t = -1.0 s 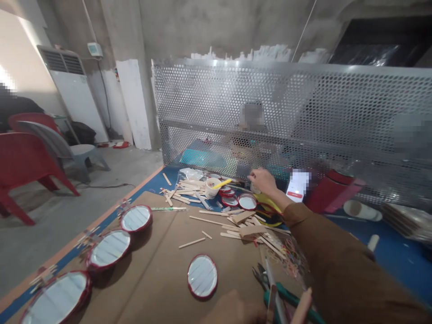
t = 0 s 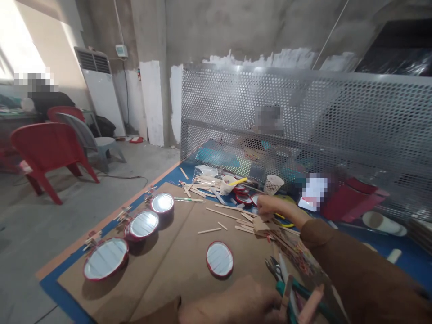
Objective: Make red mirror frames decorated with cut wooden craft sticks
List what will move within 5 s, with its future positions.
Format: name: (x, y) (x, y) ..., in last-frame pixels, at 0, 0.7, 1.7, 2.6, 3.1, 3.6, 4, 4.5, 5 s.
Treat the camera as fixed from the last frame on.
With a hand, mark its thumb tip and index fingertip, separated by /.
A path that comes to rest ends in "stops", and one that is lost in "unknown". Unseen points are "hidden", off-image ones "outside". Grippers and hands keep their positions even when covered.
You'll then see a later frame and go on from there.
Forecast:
wooden craft stick: (286, 297) (286, 290) (272, 277) (270, 278) (268, 268) (267, 268) (267, 267) (267, 268) (270, 273)
white pen-shaped tool: hidden hidden (239, 198) (346, 307) outside outside outside outside (318, 318)
left hand: (283, 319)/outside (281, 317)/(279, 318) (272, 297)/(271, 305) (288, 300)/(271, 307) (280, 297)/(270, 299) (276, 290)/(270, 300) (276, 290)/(271, 298) (281, 292)/(270, 299) (277, 291)/(272, 300)
right hand: (264, 213)/(264, 216) (218, 197)/(220, 196) (243, 207)/(243, 213) (325, 299)/(326, 288) (297, 306)/(296, 323) (289, 302)/(292, 317) (291, 302)/(290, 312) (298, 299)/(295, 307) (300, 296)/(297, 299)

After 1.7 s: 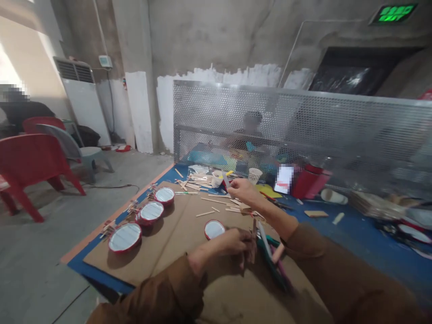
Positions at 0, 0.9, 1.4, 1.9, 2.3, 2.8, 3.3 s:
white pen-shaped tool: (227, 184) (294, 236) (280, 255) (276, 255) (276, 254) (282, 253) (281, 248)
left hand: (255, 249)/(254, 254) (263, 245)/(253, 254) (259, 246)/(253, 250) (257, 244)/(253, 251) stops
right hand: (230, 189)/(231, 193) (282, 232)/(284, 229) (267, 242)/(268, 255) (263, 242)/(265, 252) (264, 242)/(264, 250) (268, 239)/(268, 247) (269, 237)/(268, 242)

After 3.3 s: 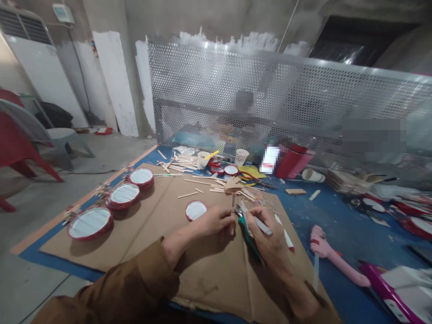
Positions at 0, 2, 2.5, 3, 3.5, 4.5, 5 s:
pink hot glue gun: (331, 253) (331, 253) (331, 253) (331, 253) (331, 253) (322, 243) (328, 246)
wooden craft stick: (233, 212) (236, 202) (236, 204) (236, 202) (239, 209) (232, 220) (227, 220)
white pen-shaped tool: (259, 224) (273, 182) stops
left hand: (237, 220)/(234, 227) (241, 214)/(236, 219) (242, 217)/(235, 224) (241, 220)/(236, 227) (244, 225)/(234, 232) (228, 234)/(224, 243) (230, 228)/(222, 244)
right hand: (249, 215)/(248, 219) (239, 202)/(234, 208) (235, 205)/(235, 218) (236, 208)/(235, 219) (242, 212)/(241, 224) (331, 251)/(325, 239) (320, 249)/(323, 245)

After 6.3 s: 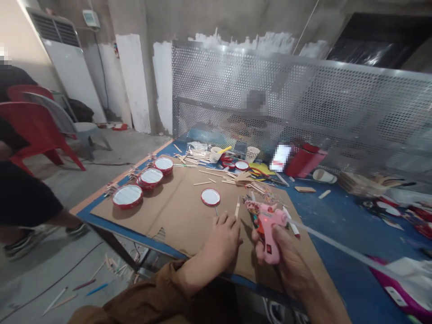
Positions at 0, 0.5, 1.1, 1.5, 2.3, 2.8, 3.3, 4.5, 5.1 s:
left hand: (242, 239)/(240, 226) (241, 240)/(239, 233) (242, 241)/(244, 236) (242, 242)/(245, 235) (242, 241)/(244, 235) (242, 241)/(245, 235) (243, 241)/(244, 235) stops
right hand: (272, 222)/(259, 225) (268, 223)/(255, 233) (261, 224)/(261, 233) (256, 224)/(253, 227) (255, 224)/(252, 231) (254, 225)/(250, 230) (251, 226)/(249, 228) (253, 231)/(255, 223) (253, 238)/(251, 228)

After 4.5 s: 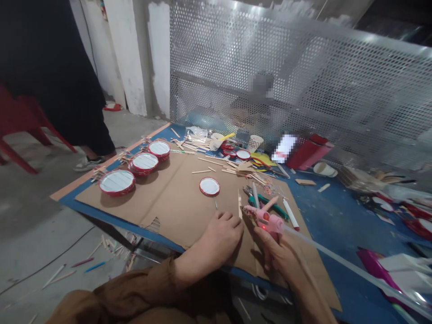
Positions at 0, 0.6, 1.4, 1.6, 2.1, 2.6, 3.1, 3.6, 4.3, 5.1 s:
pink hot glue gun: (267, 221) (269, 227) (271, 236) (271, 237) (271, 240) (271, 237) (271, 224) (265, 218) (268, 223) (270, 234)
right hand: (253, 225)/(254, 214) (254, 232)/(250, 220) (258, 241)/(253, 226) (257, 242)/(252, 225) (257, 245)/(251, 223) (257, 242)/(255, 226) (256, 227)/(254, 217) (252, 222)/(253, 212) (254, 228)/(254, 214) (256, 241)/(253, 226)

